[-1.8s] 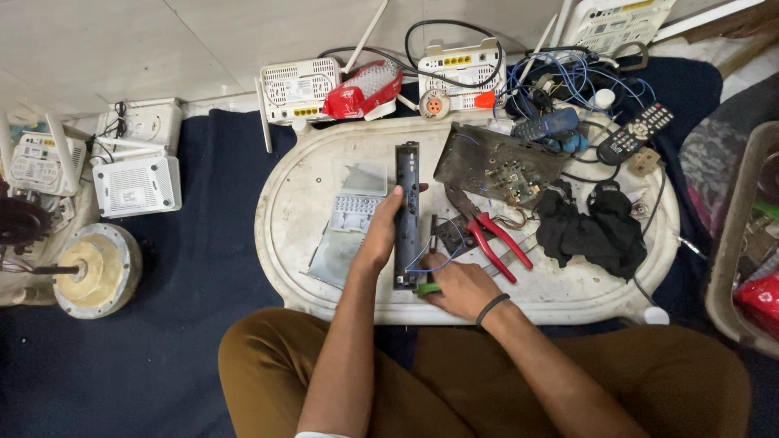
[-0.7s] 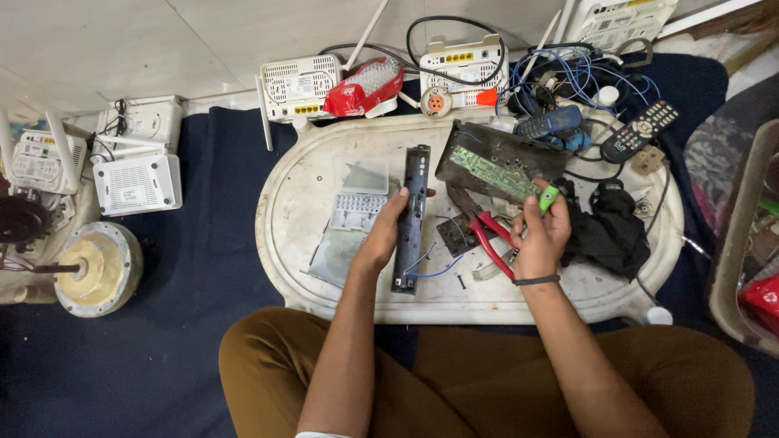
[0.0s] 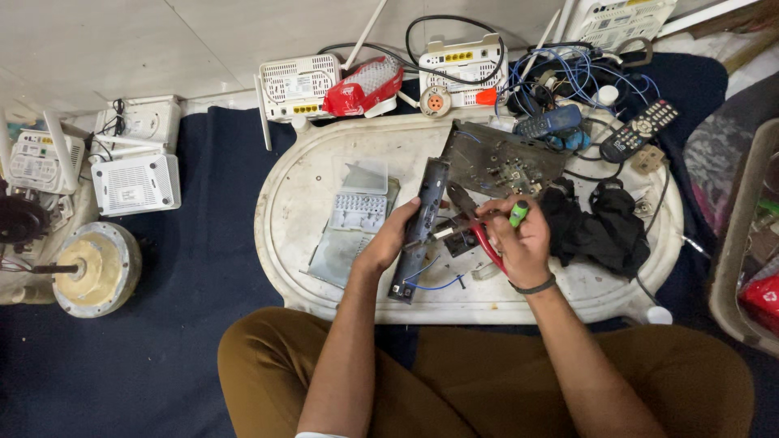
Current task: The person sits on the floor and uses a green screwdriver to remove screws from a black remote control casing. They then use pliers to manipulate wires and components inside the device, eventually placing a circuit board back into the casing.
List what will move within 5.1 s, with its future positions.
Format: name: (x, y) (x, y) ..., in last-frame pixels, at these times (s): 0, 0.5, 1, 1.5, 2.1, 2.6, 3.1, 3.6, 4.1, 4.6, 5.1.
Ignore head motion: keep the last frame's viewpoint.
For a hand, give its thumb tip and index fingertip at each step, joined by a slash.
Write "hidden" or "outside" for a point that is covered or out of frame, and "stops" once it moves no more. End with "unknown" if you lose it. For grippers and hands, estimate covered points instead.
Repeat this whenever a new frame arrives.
long black plastic casing: (419, 229) (420, 228) (426, 236) (428, 255) (429, 259) (433, 259) (436, 258) (442, 256) (439, 256) (441, 255) (447, 249)
narrow green circuit board: (453, 226) (447, 243) (474, 219) (462, 226) (459, 231) (457, 233) (455, 234) (456, 236) (454, 235) (455, 233) (465, 227)
green-handled screwdriver: (517, 215) (511, 224) (526, 204) (513, 203) (508, 203) (510, 208) (512, 209) (512, 210) (510, 210) (499, 213) (510, 209)
left hand: (417, 199)/(444, 206) (416, 200)/(444, 209) (427, 208)/(442, 218) (440, 218)/(454, 234) (444, 222)/(457, 236) (445, 223)/(458, 234) (447, 223)/(459, 234) (454, 240)/(451, 228) (452, 241)/(466, 237) (453, 239)/(465, 240) (446, 258)/(467, 230)
right hand: (497, 218)/(505, 209) (495, 229)/(499, 224) (506, 206)/(509, 192) (497, 208)/(496, 193) (493, 210)/(492, 195) (488, 209)/(491, 197) (485, 213)/(492, 202) (484, 211)/(495, 202) (483, 210)/(499, 201) (473, 216)/(479, 215) (482, 212)/(493, 205)

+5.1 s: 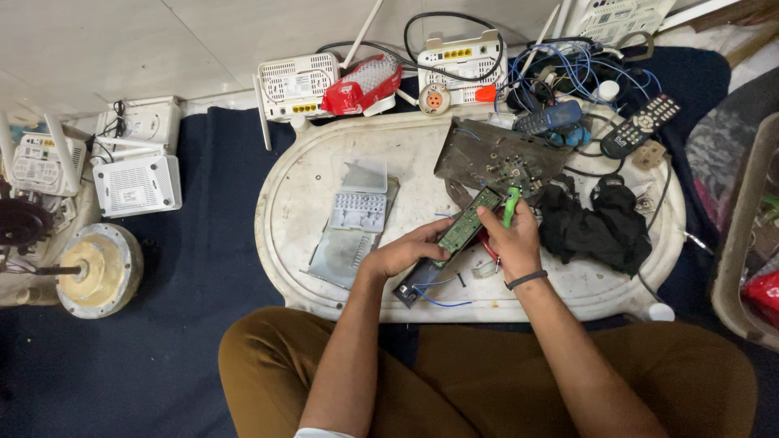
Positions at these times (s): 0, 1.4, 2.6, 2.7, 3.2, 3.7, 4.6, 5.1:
long black plastic casing: (447, 247) (447, 241) (447, 242) (448, 242) (446, 244) (446, 246) (444, 264) (446, 264)
narrow green circuit board: (465, 225) (465, 222) (465, 222) (466, 222) (464, 224) (463, 225) (452, 242) (454, 242)
green-handled screwdriver: (510, 207) (512, 205) (512, 206) (513, 206) (510, 206) (508, 207) (489, 216) (489, 215)
left hand: (446, 256)/(467, 228) (444, 251)/(460, 222) (444, 254)/(463, 229) (445, 254)/(464, 229) (455, 243)/(465, 229) (456, 246)/(465, 234) (449, 241)/(450, 242) (451, 245)/(453, 235)
right hand: (482, 210)/(493, 203) (482, 208)/(490, 204) (482, 208)/(491, 203) (484, 209)/(492, 201) (481, 209)/(487, 202) (479, 209)/(487, 203) (461, 223)/(467, 215) (462, 224)/(468, 218)

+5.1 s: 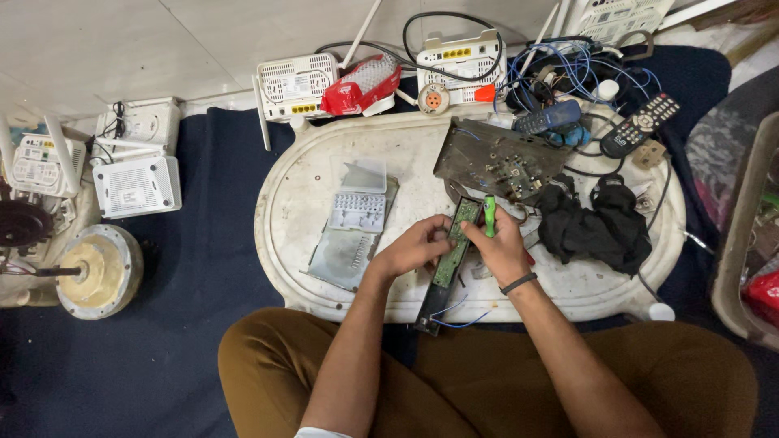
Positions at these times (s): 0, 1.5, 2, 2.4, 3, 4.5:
long black plastic casing: (447, 265) (445, 244) stops
narrow green circuit board: (455, 243) (446, 219) (447, 219) (446, 220) (447, 221) (451, 224)
green-handled screwdriver: (491, 217) (470, 219) stops
left hand: (452, 246)/(454, 236) (442, 220)/(450, 212) (444, 220)/(451, 212) (445, 221)/(450, 213) (446, 221)/(453, 214) (447, 231)/(454, 216)
right hand: (463, 225)/(469, 219) (461, 225)/(459, 233) (461, 229)/(457, 232) (460, 228)/(461, 235) (460, 229)/(460, 235) (456, 235)/(457, 226)

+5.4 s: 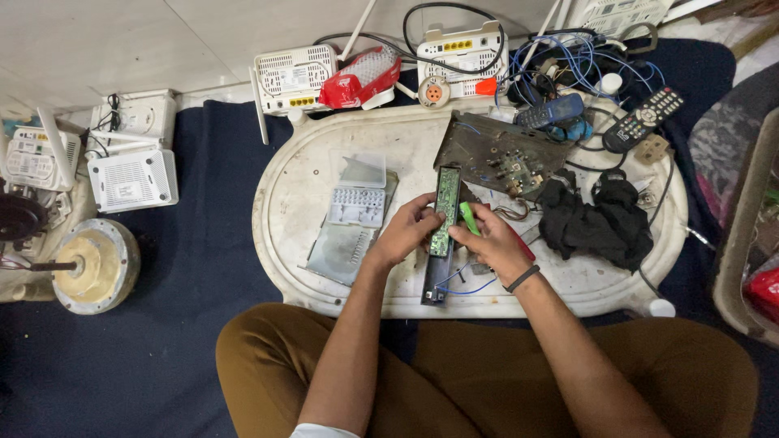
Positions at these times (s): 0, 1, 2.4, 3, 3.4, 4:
long black plastic casing: (442, 236) (424, 221) (433, 220) (435, 205) (442, 199) (438, 194)
narrow green circuit board: (444, 212) (435, 198) (438, 198) (437, 181) hidden hidden
green-handled screwdriver: (469, 218) (484, 209) (476, 212) (494, 198) (502, 193) (500, 192)
left hand: (443, 216)/(447, 199) (425, 201)/(432, 199) (439, 208)/(436, 196) (438, 199)/(431, 174) (434, 206)/(442, 195) (448, 214)/(460, 210)
right hand: (454, 231)/(456, 213) (467, 219)/(466, 206) (454, 222)/(459, 202) (481, 203)/(474, 199) (497, 196)/(480, 195) (494, 194)/(477, 195)

